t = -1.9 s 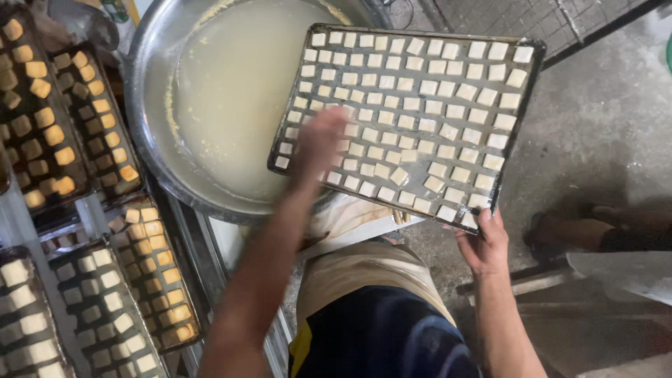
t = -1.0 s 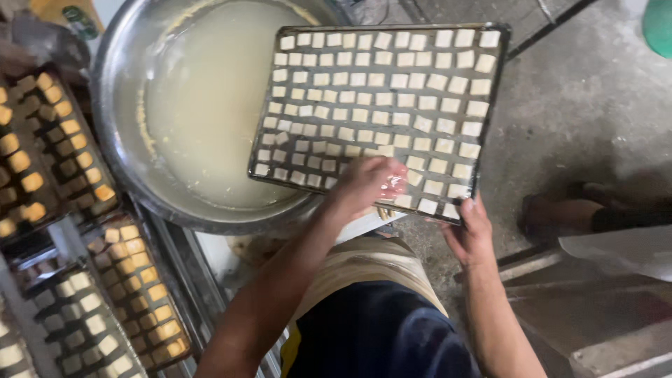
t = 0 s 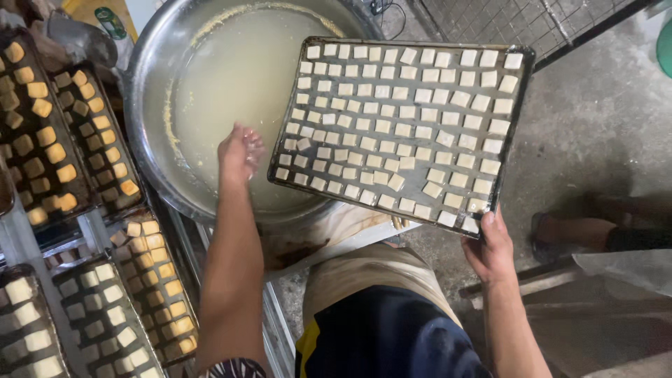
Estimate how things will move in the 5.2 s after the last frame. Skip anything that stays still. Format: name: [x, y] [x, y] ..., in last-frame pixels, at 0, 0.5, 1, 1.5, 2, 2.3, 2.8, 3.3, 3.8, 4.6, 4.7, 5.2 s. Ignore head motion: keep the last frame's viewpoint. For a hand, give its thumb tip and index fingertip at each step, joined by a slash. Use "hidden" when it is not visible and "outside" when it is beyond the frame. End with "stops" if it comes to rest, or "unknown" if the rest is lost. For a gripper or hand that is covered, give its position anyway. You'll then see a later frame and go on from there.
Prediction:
left hand: [240, 133]/[255, 141] [476, 123]/[482, 132] [234, 127]/[221, 126] [334, 93]/[346, 103] [297, 133]/[302, 136] [309, 156]/[311, 154] [231, 143]/[222, 140] [425, 81]/[433, 96] [315, 72]/[325, 66] [461, 25]/[461, 45] [501, 22]/[498, 45] [370, 27]/[371, 45]
right hand: [488, 218]/[485, 192] [483, 222]/[482, 193] [486, 225]/[486, 199] [490, 221]/[485, 200] [488, 217]/[481, 209] [488, 218]/[480, 207] [494, 225]/[490, 202] [486, 228]/[480, 206] [477, 229]/[472, 206] [475, 231]/[470, 207] stops

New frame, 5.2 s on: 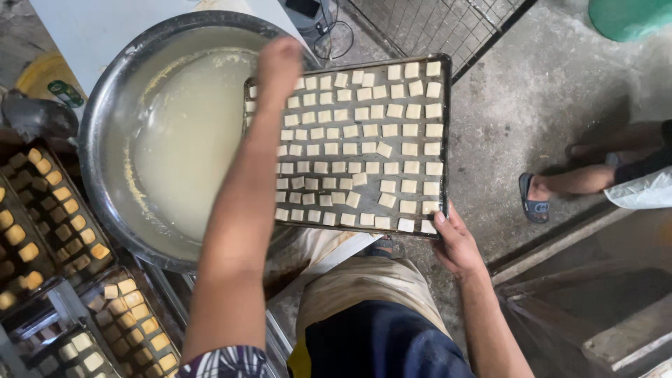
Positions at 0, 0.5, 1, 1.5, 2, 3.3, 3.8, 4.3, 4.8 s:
dark baking tray of pale dough squares: [345, 145] [348, 150] [346, 148] [345, 150] [343, 147] [344, 126] [291, 111] [291, 118] [307, 120]
left hand: [300, 52]/[305, 68] [216, 113]/[233, 118] [225, 44]/[241, 54] [348, 79]/[352, 93] [362, 77]/[363, 90] [252, 169]/[259, 176] [358, 163]/[368, 177] [188, 183]/[198, 187] [260, 190]/[266, 188]
right hand: [437, 222]/[430, 198] [447, 221]/[442, 195] [440, 221]/[433, 197] [439, 225]/[431, 203] [435, 226]/[424, 203] [440, 203]/[427, 179] [375, 180]/[372, 165] [385, 174]/[382, 155] [405, 183]/[398, 164]

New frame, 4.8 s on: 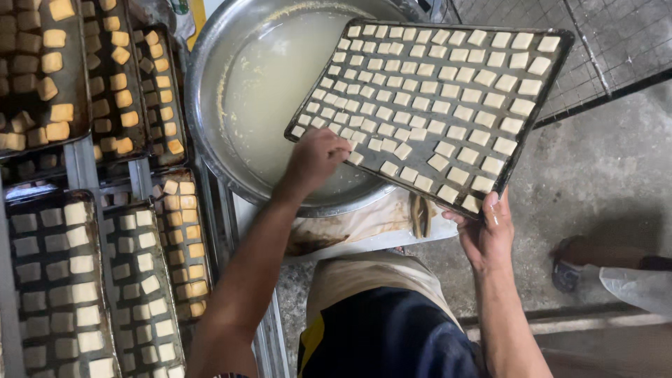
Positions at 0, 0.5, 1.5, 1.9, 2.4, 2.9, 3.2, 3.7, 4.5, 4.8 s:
dark baking tray of pale dough squares: [422, 105] [422, 115] [413, 119] [415, 120] [414, 118] [409, 119] [404, 123] [389, 129] [388, 125] [397, 131]
left hand: [343, 153]/[348, 154] [348, 158]/[348, 162] [395, 177]/[396, 177] [401, 179]/[402, 179] [382, 170]/[383, 172] [397, 162]/[396, 164] [401, 167]/[403, 166] [477, 188]/[472, 188] [333, 167]/[334, 171] [285, 150]/[293, 162]
right hand: [496, 200]/[492, 179] [497, 211]/[490, 189] [497, 216]/[487, 197] [497, 216]/[488, 196] [495, 216]/[486, 196] [494, 219]/[484, 199] [488, 219]/[478, 198] [467, 220]/[462, 196] [475, 224]/[466, 203] [470, 231]/[469, 200]

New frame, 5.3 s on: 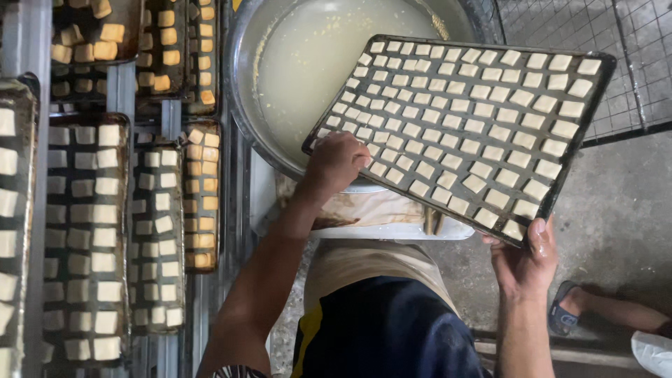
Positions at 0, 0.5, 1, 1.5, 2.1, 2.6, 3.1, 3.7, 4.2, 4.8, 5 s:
dark baking tray of pale dough squares: [452, 124] [473, 147] [467, 177] [481, 184] [479, 184] [474, 184] [477, 186] [477, 188] [479, 192] [485, 186] [483, 180]
left hand: [364, 159]/[365, 168] [332, 191]/[333, 186] [390, 211]/[394, 203] [352, 154]/[373, 166] [354, 136]/[369, 144] [359, 122]/[371, 129] [390, 145]/[387, 151] [480, 122]/[479, 134] [436, 115]/[443, 126] [388, 137]/[392, 143] [341, 168]/[340, 165]
right hand: [533, 230]/[531, 199] [582, 240]/[568, 200] [598, 253]/[581, 243] [608, 267]/[586, 252] [606, 283]/[581, 250] [601, 289]/[579, 262] [596, 289]/[580, 266] [582, 294]/[570, 262] [576, 297]/[562, 267] [572, 292]/[574, 284] [581, 285]/[580, 254]

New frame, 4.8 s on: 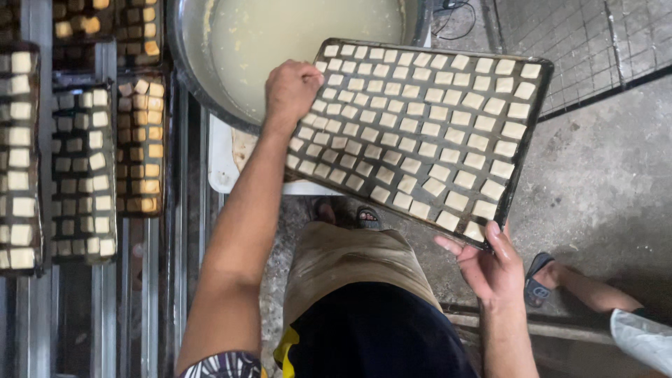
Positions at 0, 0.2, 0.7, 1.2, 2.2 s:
dark baking tray of pale dough squares: [410, 128] [406, 121] [403, 130] [407, 159] hidden
left hand: [321, 84]/[325, 91] [275, 116]/[273, 113] [394, 172]/[394, 183] [442, 208]/[437, 210] [309, 359]/[308, 357]
right hand: [489, 232]/[491, 224] [495, 223]/[499, 193] [498, 217]/[503, 185] [486, 248]/[491, 222] unknown

